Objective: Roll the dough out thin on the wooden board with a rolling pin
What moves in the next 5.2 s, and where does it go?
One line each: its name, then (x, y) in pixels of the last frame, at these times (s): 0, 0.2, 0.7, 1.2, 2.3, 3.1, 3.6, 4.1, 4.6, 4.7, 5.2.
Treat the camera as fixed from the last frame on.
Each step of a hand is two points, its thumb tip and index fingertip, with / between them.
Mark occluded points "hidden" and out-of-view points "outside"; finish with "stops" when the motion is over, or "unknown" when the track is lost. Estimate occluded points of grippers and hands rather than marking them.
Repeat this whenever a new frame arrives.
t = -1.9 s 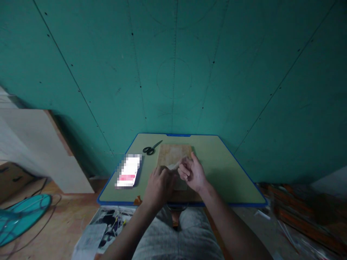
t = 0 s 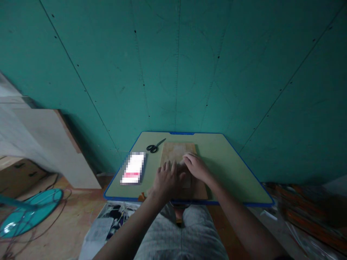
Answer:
wooden rolling pin: (169, 172) (168, 174) (168, 163) (175, 171) (166, 174) (173, 178) (180, 180) (170, 180) (161, 181) (162, 178) (173, 167)
left hand: (181, 174)/(175, 164) (182, 172)/(175, 165) (173, 162)/(166, 159) unknown
right hand: (183, 159)/(179, 158) (182, 163)/(179, 155) (171, 156)/(172, 149) (187, 170)/(182, 157) (167, 165)/(165, 158) (175, 167)/(170, 163) (177, 169)/(173, 162) (167, 166)/(161, 159) (161, 166)/(157, 163) (166, 167)/(164, 162) (186, 161)/(188, 167)

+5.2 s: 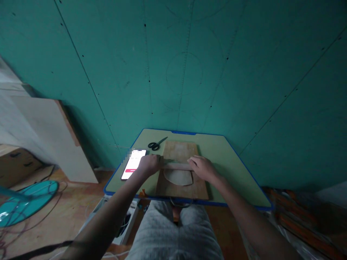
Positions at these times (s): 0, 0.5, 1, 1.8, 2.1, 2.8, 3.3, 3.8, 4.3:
wooden rolling pin: (175, 165) (176, 172) (177, 182) (177, 169) (178, 163) (171, 177) (182, 183) (192, 183) (174, 185)
left hand: (162, 160)/(158, 164) (170, 164)/(168, 162) (165, 188)/(166, 173) (170, 162)/(169, 153) (174, 152)/(172, 147) (168, 164)/(170, 157) (190, 163)/(187, 158) (203, 155)/(197, 158) (170, 167)/(175, 162)
right hand: (188, 160)/(190, 167) (188, 168)/(187, 164) (188, 194)/(189, 176) (183, 171)/(186, 157) (183, 159)/(185, 152) (174, 203)/(173, 182) (183, 213)/(174, 200) (197, 207)/(195, 185) (188, 189)/(184, 179)

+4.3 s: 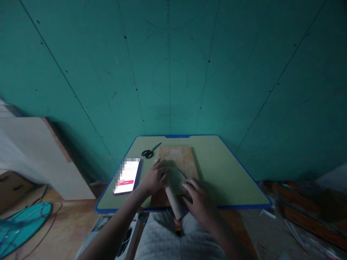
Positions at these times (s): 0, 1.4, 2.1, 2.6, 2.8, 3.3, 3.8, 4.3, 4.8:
wooden rolling pin: (170, 193) (190, 188) (170, 187) (177, 186) (182, 184) (189, 182) (173, 182) (183, 182) (189, 173)
left hand: (165, 174)/(170, 168) (194, 160)/(190, 165) (167, 170)/(171, 164) (178, 169)/(181, 163) (187, 165)/(187, 164) (192, 158)/(190, 160) (168, 174)/(167, 172) (178, 165)/(176, 163) (191, 159)/(190, 157)
right hand: (185, 195)/(180, 185) (198, 201)/(193, 210) (163, 220)/(163, 229) (177, 200)/(173, 210) (187, 192)/(181, 200) (200, 190)/(195, 193) (181, 194)/(176, 196) (190, 192)/(182, 180) (202, 179)/(200, 179)

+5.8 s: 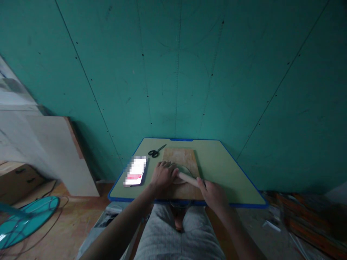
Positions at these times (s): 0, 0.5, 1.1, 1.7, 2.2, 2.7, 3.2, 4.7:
wooden rolling pin: (183, 176) (186, 173) (187, 166) (187, 172) (181, 177) (180, 175) (178, 169) (179, 176)
left hand: (177, 169)/(177, 168) (178, 161)/(175, 164) (184, 153)/(180, 155) (180, 168)/(178, 165) (171, 180)/(171, 175) (177, 182)/(172, 171) (173, 166)/(168, 166) (174, 180)/(166, 166)
right hand: (198, 180)/(200, 188) (203, 174)/(204, 177) (204, 163)/(203, 166) (203, 171)/(203, 176) (200, 171)/(199, 176) (194, 162)/(196, 164) (191, 159)/(190, 161) (197, 174)/(195, 175)

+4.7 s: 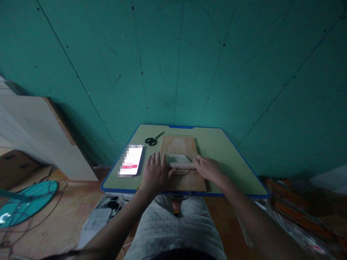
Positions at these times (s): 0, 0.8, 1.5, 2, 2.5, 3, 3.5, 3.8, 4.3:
wooden rolling pin: (178, 165) (183, 158) (180, 162) (179, 162) (183, 156) (184, 155) (180, 162) (180, 165) (183, 157)
left hand: (173, 169)/(164, 156) (177, 145)/(175, 145) (171, 152)/(170, 152) (168, 152)/(165, 157) (173, 145)/(170, 146) (174, 144)/(171, 145) (172, 156)/(168, 151) (169, 156)/(167, 157) (172, 147)/(169, 149)
right hand: (197, 163)/(195, 164) (200, 155)/(200, 159) (195, 164)/(200, 170) (194, 161)/(201, 169) (200, 152)/(203, 156) (201, 153)/(201, 155) (195, 163)/(201, 169) (195, 165)/(202, 173) (200, 153)/(203, 159)

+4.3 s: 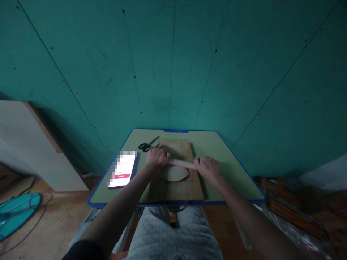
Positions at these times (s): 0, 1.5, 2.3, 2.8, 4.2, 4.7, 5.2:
wooden rolling pin: (178, 162) (177, 178) (177, 177) (175, 178) (163, 181) (155, 184) (166, 180)
left hand: (167, 152)/(164, 154) (163, 213)/(179, 194) (194, 218)/(191, 219) (191, 219)/(187, 221) (173, 230)/(175, 236) (157, 236)/(159, 242) (170, 215)/(182, 212)
right hand: (196, 158)/(199, 163) (188, 156)/(189, 158) (168, 156)/(172, 153) unknown

